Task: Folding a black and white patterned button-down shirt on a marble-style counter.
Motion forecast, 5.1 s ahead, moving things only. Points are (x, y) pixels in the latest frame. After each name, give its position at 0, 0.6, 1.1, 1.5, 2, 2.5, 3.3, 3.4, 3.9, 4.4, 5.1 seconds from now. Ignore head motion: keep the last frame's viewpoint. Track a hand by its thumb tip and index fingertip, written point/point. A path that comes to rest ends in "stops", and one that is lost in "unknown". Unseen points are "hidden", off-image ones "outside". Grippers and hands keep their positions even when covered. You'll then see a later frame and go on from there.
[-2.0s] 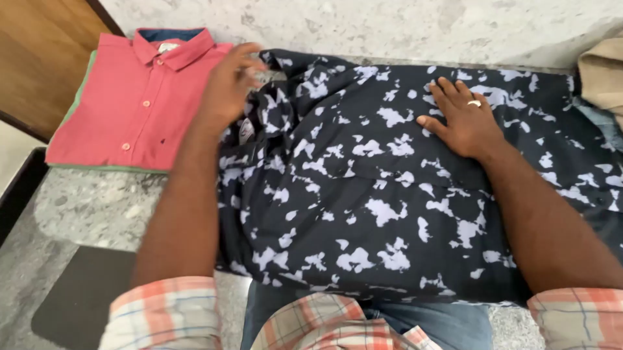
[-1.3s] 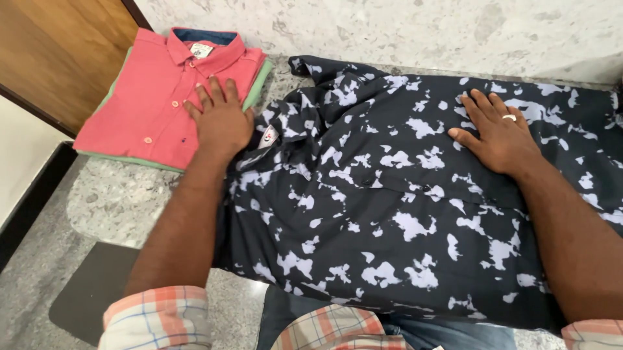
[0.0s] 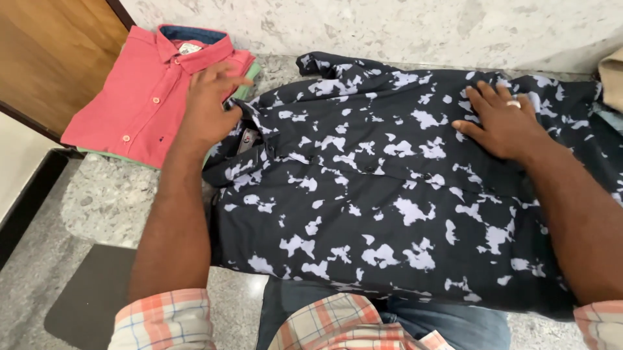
black and white patterned shirt: (404, 177) (404, 191) (409, 194) (426, 193) (415, 190) (413, 190) (412, 193) (411, 192) (412, 190) (420, 193) (419, 195)
left hand: (236, 107)/(249, 84) (240, 208)/(231, 202) (311, 76)/(280, 83) (309, 53)/(315, 53) (298, 96)/(274, 99) (280, 95)/(263, 86) (270, 110)/(258, 93) (262, 108)/(253, 91) (257, 97)/(260, 84) (302, 118)/(296, 93) (331, 127)/(334, 96)
right hand: (457, 125)/(471, 89) (302, 190)/(288, 146) (353, 115)/(353, 110) (354, 128)/(352, 109) (341, 143)/(339, 107) (347, 143)/(346, 107) (346, 202)/(320, 161) (346, 203)/(319, 162) (343, 200)/(320, 158) (341, 196)/(322, 150) (343, 192)/(328, 146)

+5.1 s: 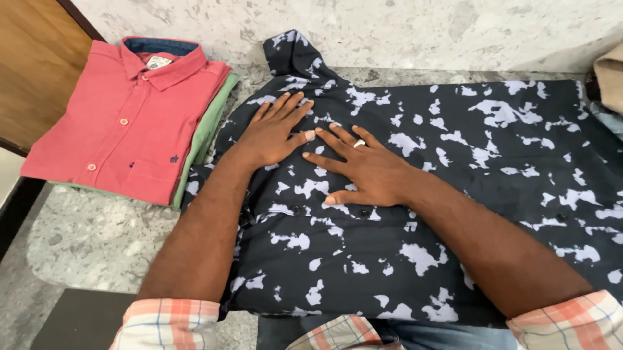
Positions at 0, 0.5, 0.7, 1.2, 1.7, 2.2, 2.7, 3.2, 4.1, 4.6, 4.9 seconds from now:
left hand: (310, 135)/(310, 103) (319, 136)/(312, 98) (320, 136)/(311, 98) (321, 137)/(317, 97) (317, 138)/(316, 98) (388, 156)/(392, 115) (387, 157)/(377, 104) stops
right hand: (326, 203)/(308, 156) (343, 164)/(343, 121) (356, 152)/(361, 110) (420, 132)/(427, 97) (421, 135)/(435, 99) (421, 134)/(436, 98) (446, 130)/(460, 95) (496, 120)/(517, 88) (619, 99)/(612, 86) (554, 111)/(605, 70) (471, 140)/(491, 104)

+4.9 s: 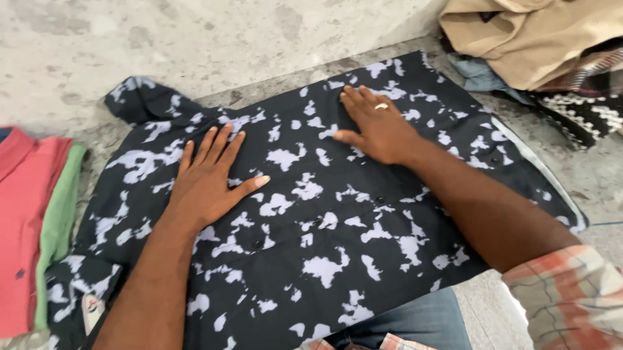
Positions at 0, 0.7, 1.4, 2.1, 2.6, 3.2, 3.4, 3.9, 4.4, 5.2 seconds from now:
black and white patterned shirt: (310, 209) (315, 214) (306, 220) (299, 219) stops
left hand: (263, 181)/(237, 134) (216, 181)/(201, 150) (148, 151)/(138, 144) (167, 167)/(166, 155) (179, 156)/(176, 154) (169, 155)/(161, 147) (152, 145)/(137, 119) (138, 149)/(139, 131) (112, 144)/(108, 129) (192, 171)/(188, 160)
right hand: (339, 136)/(344, 96) (390, 101)/(405, 67) (190, 126)/(193, 99) (207, 161)/(204, 142) (205, 156)/(187, 121) (202, 132)/(197, 116) (199, 134)/(184, 119) (189, 134)/(175, 98) (216, 112)/(199, 98) (203, 145)/(200, 132)

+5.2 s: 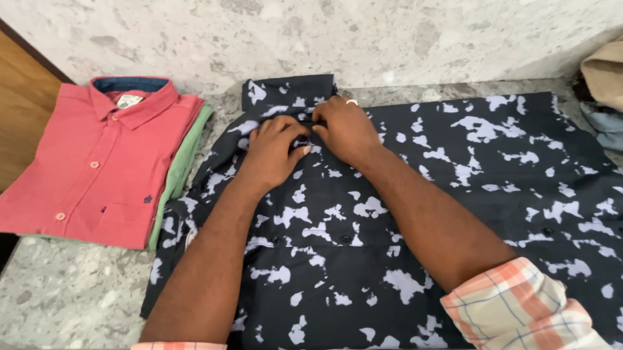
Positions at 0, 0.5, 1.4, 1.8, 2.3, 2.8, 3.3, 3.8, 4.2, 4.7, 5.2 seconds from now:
left hand: (307, 148)/(305, 137) (315, 151)/(304, 118) (346, 170)/(331, 125) (347, 169)/(327, 122) (344, 168)/(324, 121) (330, 163)/(305, 121) (335, 165)/(316, 123) (237, 144)/(231, 148) (224, 163)/(211, 160) (206, 150)/(197, 140) (208, 141)/(201, 139)
right hand: (319, 127)/(319, 115) (343, 151)/(345, 106) (377, 152)/(391, 110) (407, 141)/(428, 103) (481, 130)/(506, 99) (519, 123)/(555, 99) (494, 132)/(522, 99) (454, 153)/(466, 116) (451, 152)/(465, 118) (468, 145)/(488, 112) (517, 137)/(543, 111)

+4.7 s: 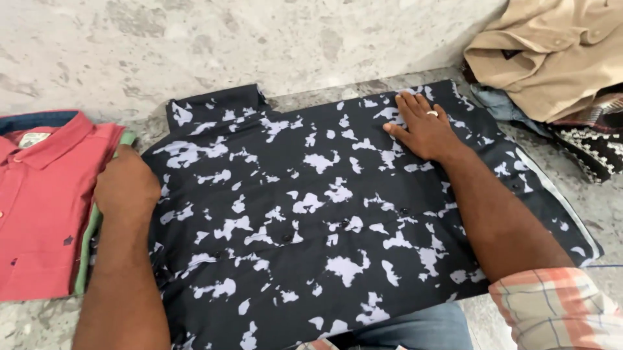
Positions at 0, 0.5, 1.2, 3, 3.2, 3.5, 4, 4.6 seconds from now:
black and white patterned shirt: (331, 214) (333, 216) (338, 212) (317, 133) (324, 102) (343, 168) (343, 175) (328, 203)
left hand: (137, 169)/(126, 160) (138, 159)/(130, 159) (152, 184)/(139, 163) (78, 40)/(70, 29) (88, 117)/(83, 103) (162, 231)/(162, 211) (162, 250)/(140, 228) (168, 242)/(143, 242)
right hand: (388, 129)/(400, 99) (427, 117)/(444, 93) (474, 126)/(490, 130) unknown

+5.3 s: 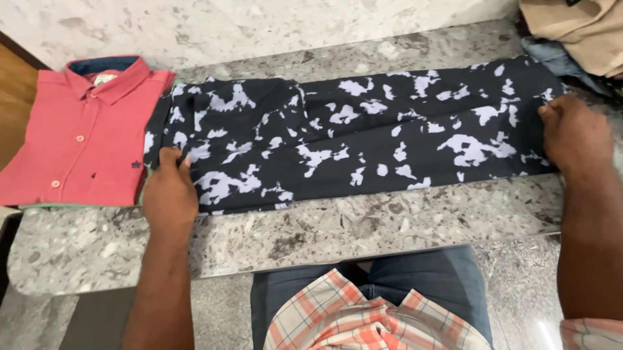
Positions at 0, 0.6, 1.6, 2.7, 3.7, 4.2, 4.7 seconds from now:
left hand: (186, 158)/(175, 154) (239, 160)/(229, 141) (322, 125)/(316, 123) (337, 137)/(333, 130) (349, 126)/(337, 123) (340, 122)/(335, 119) (352, 124)/(356, 114)
right hand: (546, 111)/(555, 114) (476, 123)/(484, 104) (369, 170)/(374, 131) (550, 127)/(566, 132) (544, 99)/(558, 116) (538, 103)/(552, 106) (529, 103)/(548, 92)

